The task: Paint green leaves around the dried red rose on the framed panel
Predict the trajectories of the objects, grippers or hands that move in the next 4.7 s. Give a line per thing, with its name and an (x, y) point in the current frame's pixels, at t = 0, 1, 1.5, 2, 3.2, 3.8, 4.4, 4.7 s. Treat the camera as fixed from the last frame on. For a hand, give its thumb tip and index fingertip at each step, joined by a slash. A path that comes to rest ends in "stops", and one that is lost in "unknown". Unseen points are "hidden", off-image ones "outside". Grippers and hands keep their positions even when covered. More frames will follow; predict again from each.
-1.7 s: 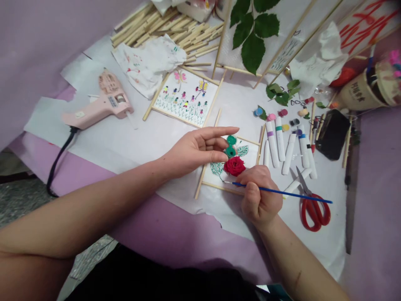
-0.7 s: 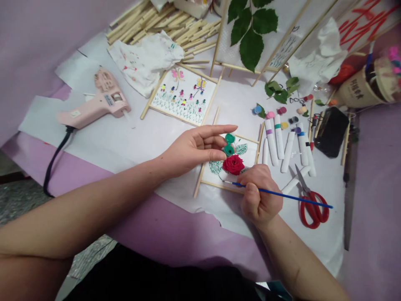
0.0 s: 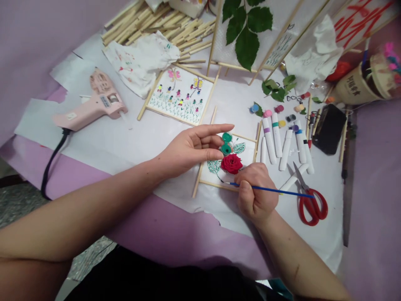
blue paintbrush: (268, 190) (303, 220) (299, 213) (295, 207) (306, 223) (295, 216) (295, 218) (288, 212)
small green paint pot with hinged lid: (226, 146) (226, 148) (230, 158) stops
left hand: (224, 157)/(233, 129) (224, 161)/(233, 131) (229, 171)/(238, 144) (228, 173)/(239, 146) (226, 171)/(238, 145) stops
right hand: (240, 183)/(236, 189) (272, 205)/(261, 189) unknown

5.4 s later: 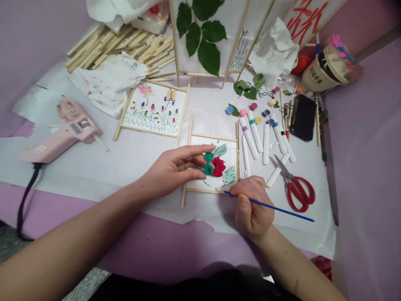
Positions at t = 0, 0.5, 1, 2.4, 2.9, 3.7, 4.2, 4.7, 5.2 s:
blue paintbrush: (266, 206) (270, 195) (278, 198) (297, 193) (277, 195) (268, 212) (269, 214) (273, 210) (303, 223)
small green paint pot with hinged lid: (209, 166) (208, 166) (208, 165) (205, 161) (192, 152) (135, 161) (135, 163) (141, 161) (142, 158)
left hand: (208, 177)/(216, 150) (208, 177)/(216, 150) (207, 176)/(215, 150) (204, 173)/(210, 144) (196, 166)/(193, 131) (146, 178)/(132, 139) (144, 179)/(132, 141) (132, 164)/(135, 149) (148, 173)/(138, 137)
right hand: (241, 196)/(231, 198) (248, 191)/(237, 192) (253, 192)/(242, 193) (278, 183)/(264, 180) (270, 186)/(260, 172) (264, 215)/(263, 195) (263, 214)/(271, 196) (262, 211)/(276, 192) (274, 215)/(344, 224)

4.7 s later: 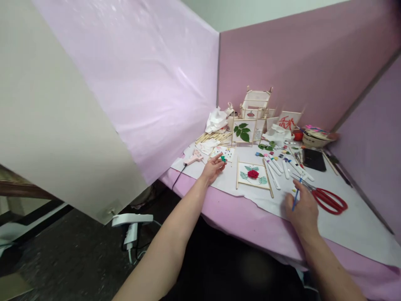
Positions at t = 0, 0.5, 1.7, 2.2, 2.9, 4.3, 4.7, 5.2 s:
blue paintbrush: (297, 192) (313, 190) (331, 167) (375, 133) (319, 161) (345, 172) (322, 165) (262, 166)
small green paint pot with hinged lid: (224, 159) (224, 158) (225, 157) (225, 157) (225, 157) (214, 153) (215, 154) (219, 157)
left hand: (222, 158)/(222, 155) (227, 161)/(224, 152) (226, 161)/(224, 152) (226, 161)/(223, 152) (226, 160)/(223, 151) (217, 156)/(213, 148) (218, 157)/(214, 149) (223, 161)/(219, 151)
right hand: (289, 194)/(293, 180) (298, 194)/(325, 178) (314, 181)/(311, 169) (335, 139)/(338, 130) (308, 172)/(306, 161) (323, 174)/(343, 163) (294, 172)/(319, 158) (263, 172)/(256, 169)

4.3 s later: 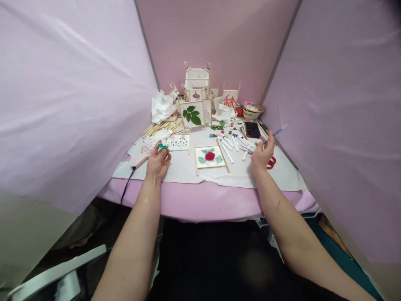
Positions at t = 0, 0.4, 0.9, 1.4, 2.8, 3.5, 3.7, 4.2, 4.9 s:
blue paintbrush: (271, 137) (256, 136) (214, 148) (241, 143) (260, 143) (257, 145) (255, 145) (252, 146) (251, 147)
small green paint pot with hinged lid: (163, 147) (165, 148) (170, 151) (169, 150) (179, 152) (174, 153) (171, 153) (171, 152) (176, 153)
left hand: (168, 150)/(160, 141) (170, 151)/(163, 142) (175, 154)/(168, 144) (174, 154)/(168, 144) (182, 157)/(178, 149) (178, 156)/(174, 148) (176, 155)/(172, 148) (175, 153)/(171, 147) (179, 155)/(175, 147)
right hand: (259, 143)/(269, 131) (240, 147)/(254, 130) (216, 154)/(210, 153) (237, 151)/(234, 144) (259, 138)/(251, 139) (260, 142)/(256, 143) (257, 145)/(255, 144) (253, 145)/(252, 145) (251, 142)/(249, 144)

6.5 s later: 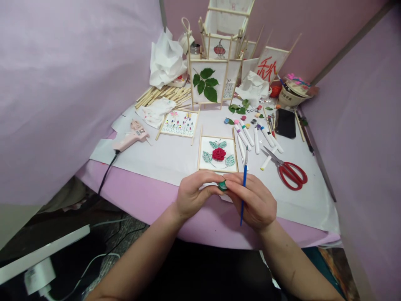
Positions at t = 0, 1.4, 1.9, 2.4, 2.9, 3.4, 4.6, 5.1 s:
blue paintbrush: (244, 186) (246, 187) (244, 190) (245, 186) (248, 182) (259, 175) (256, 116) (283, 133)
small green paint pot with hinged lid: (222, 185) (225, 182) (225, 187) (225, 182) (228, 179) (236, 175) hidden (250, 114)
left hand: (223, 191)/(226, 182) (222, 189)/(230, 184) (221, 189)/(228, 187) (221, 187)/(225, 181) (227, 183)/(235, 180) (235, 175)/(244, 173) (220, 160)/(232, 155) (176, 114)/(176, 111)
right hand: (226, 190)/(225, 182) (228, 190)/(226, 185) (227, 192)/(225, 186) (227, 190)/(225, 180) (232, 183)/(230, 178) (240, 177)/(237, 168) (249, 112)/(248, 109) (274, 136)/(271, 129)

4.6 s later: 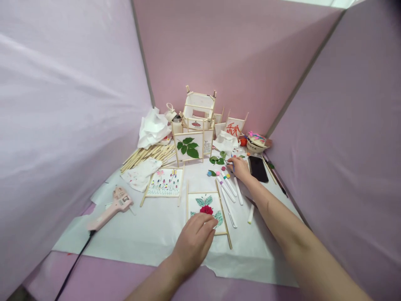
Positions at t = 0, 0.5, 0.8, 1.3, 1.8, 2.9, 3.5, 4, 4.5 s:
blue paintbrush: (234, 167) (258, 190) (269, 197) (261, 220) (249, 217) (256, 216) (248, 222) (250, 220) (256, 218)
paint-stained white tissue: (141, 173) (142, 172) (145, 166) (209, 225) (222, 247) (215, 240) (219, 255) (224, 266) (218, 252)
left hand: (210, 228)/(220, 223) (165, 181)/(165, 178) (147, 166)/(146, 168) (203, 207)/(202, 208) (219, 226)/(220, 227) (219, 222)/(220, 219) (223, 232)/(229, 232) (231, 247)/(230, 238) (229, 238)/(227, 230)
right hand: (228, 164)/(227, 161) (252, 194)/(248, 185) (261, 196)/(257, 189) (264, 218)/(251, 217) (250, 211)/(240, 219) (258, 208)/(248, 217) (245, 215)/(238, 224) (243, 217)/(239, 228) (257, 206)/(250, 219)

